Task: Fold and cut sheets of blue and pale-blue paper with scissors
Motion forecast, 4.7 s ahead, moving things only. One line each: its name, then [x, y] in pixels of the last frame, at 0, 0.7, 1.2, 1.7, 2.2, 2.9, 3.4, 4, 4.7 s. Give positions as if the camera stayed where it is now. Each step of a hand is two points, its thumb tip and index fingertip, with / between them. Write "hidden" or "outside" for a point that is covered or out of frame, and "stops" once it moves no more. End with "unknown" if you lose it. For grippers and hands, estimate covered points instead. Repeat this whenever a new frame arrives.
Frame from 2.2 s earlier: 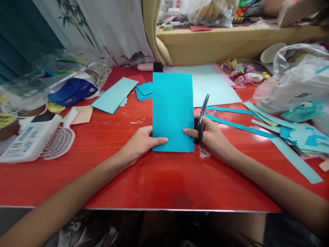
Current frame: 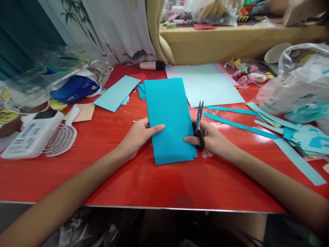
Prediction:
black-handled scissors: [199, 128] [196, 134] [195, 134] [197, 132] [200, 127] [213, 121] [201, 138] stops
blue paper sheet: [169, 121] [165, 132] [165, 132] [167, 127] [169, 117] [144, 82] [132, 69] [133, 69] [137, 75]
blue paper sheet with diagonal crease: [174, 121] [170, 130] [170, 131] [172, 126] [174, 117] [149, 80] [138, 67] [138, 67] [141, 73]
left hand: [166, 124]/[166, 121] [144, 105]/[146, 108] [144, 106]/[147, 109] [153, 113]/[154, 104] [169, 138]/[176, 122] [155, 120]/[156, 92] [152, 113]/[149, 83] [153, 114]/[149, 83] [153, 116]/[152, 84]
right hand: [185, 139]/[180, 122] [184, 146]/[182, 135] [184, 147]/[182, 135] [184, 144]/[180, 130] [186, 137]/[181, 120] [202, 120]/[188, 108] [187, 139]/[176, 130] [186, 139]/[179, 137] [186, 141]/[178, 134]

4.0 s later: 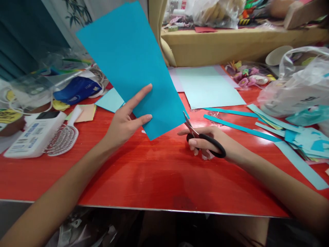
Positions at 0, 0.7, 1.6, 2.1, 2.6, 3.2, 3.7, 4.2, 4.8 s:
blue paper sheet: [135, 71] [138, 77] [136, 74] [136, 75] [139, 77] [142, 82] [145, 84] [148, 87] [152, 93]
left hand: [153, 116]/[150, 85] [154, 117]/[153, 86] [153, 115]/[151, 84] [152, 118]/[149, 86] [153, 118]/[150, 86] [154, 120]/[154, 88] [156, 123]/[156, 91] [158, 125]/[159, 94] [160, 127]/[162, 97]
right hand: [186, 141]/[180, 138] [186, 143]/[178, 135] [185, 141]/[183, 142] [185, 142]/[186, 146] [184, 142]/[189, 147] [184, 142]/[192, 148] stops

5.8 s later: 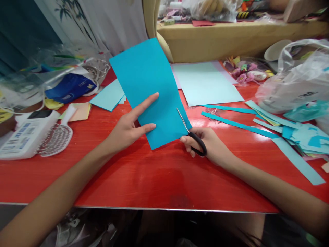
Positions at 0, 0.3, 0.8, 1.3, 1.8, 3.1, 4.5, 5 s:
black-handled scissors: [192, 135] [193, 134] [193, 134] [193, 133] [193, 134] [195, 133] [196, 130] [196, 129]
blue paper sheet: [149, 93] [152, 96] [154, 98] [156, 103] [158, 105] [163, 112] [168, 120] [170, 122]
left hand: [157, 127]/[158, 94] [158, 128]/[160, 97] [159, 131]/[162, 99] [160, 132]/[164, 101] [163, 134]/[166, 103] [166, 140]/[168, 107] [169, 145]/[174, 116] [169, 148]/[176, 118]
right hand: [179, 139]/[188, 148] [178, 137]/[188, 147] [178, 138]/[188, 147] [179, 137]/[190, 150] [179, 137]/[193, 151] [181, 135]/[197, 147] [184, 132]/[186, 137] [186, 131]/[187, 139]

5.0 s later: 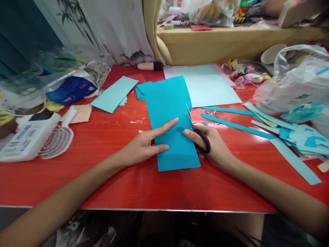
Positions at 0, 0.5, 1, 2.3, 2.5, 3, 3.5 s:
black-handled scissors: [196, 130] [197, 129] [199, 128] [203, 126] [204, 125] [206, 123] [208, 121]
blue paper sheet: [171, 123] [172, 126] [174, 127] [178, 130] [178, 131] [180, 134] [181, 134]
left hand: [170, 149]/[177, 120] [171, 151]/[179, 122] [173, 153]/[181, 125] [175, 158]/[189, 132] [175, 159]/[190, 134] [175, 160]/[193, 139] [176, 161]/[194, 141]
right hand: [186, 133]/[187, 140] [187, 131]/[188, 139] [189, 128]/[189, 137] [191, 124]/[196, 136] [193, 124]/[194, 134] [193, 122]/[197, 133] [195, 118]/[200, 131]

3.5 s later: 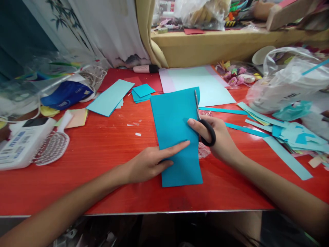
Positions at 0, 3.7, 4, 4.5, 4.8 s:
black-handled scissors: [202, 122] [68, 180] stops
blue paper sheet: [177, 136] [154, 134] [156, 137] [161, 145] [157, 141]
long blue paper strip: [242, 129] [259, 125] [279, 129] [290, 148] [290, 148]
blue paper offcut strip: hidden [227, 121] [260, 124] [249, 135] [249, 135]
right hand: [189, 120]/[195, 132] [222, 152]/[220, 132] [247, 148]/[253, 131] [184, 126]/[179, 127] [185, 122]/[180, 121]

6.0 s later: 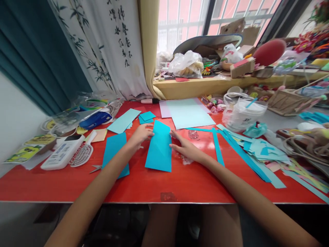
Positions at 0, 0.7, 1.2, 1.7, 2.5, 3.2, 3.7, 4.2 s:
blue paper sheet with diagonal crease: [160, 147] [169, 147] [170, 148] [170, 165] [173, 184] [169, 180] [169, 174] [170, 166]
left hand: [156, 132]/[154, 124] [167, 134]/[166, 132] [163, 132]/[165, 135] [165, 134]/[165, 138] [174, 143]/[177, 147] [174, 146]/[170, 153] [173, 147]/[165, 151] [172, 146]/[164, 149]
right hand: [171, 145]/[171, 129] [178, 135]/[174, 131] [183, 131]/[178, 132] [178, 138]/[178, 138] [173, 142]/[173, 144] [175, 140]/[175, 144] [180, 134]/[179, 137] [183, 131]/[182, 133]

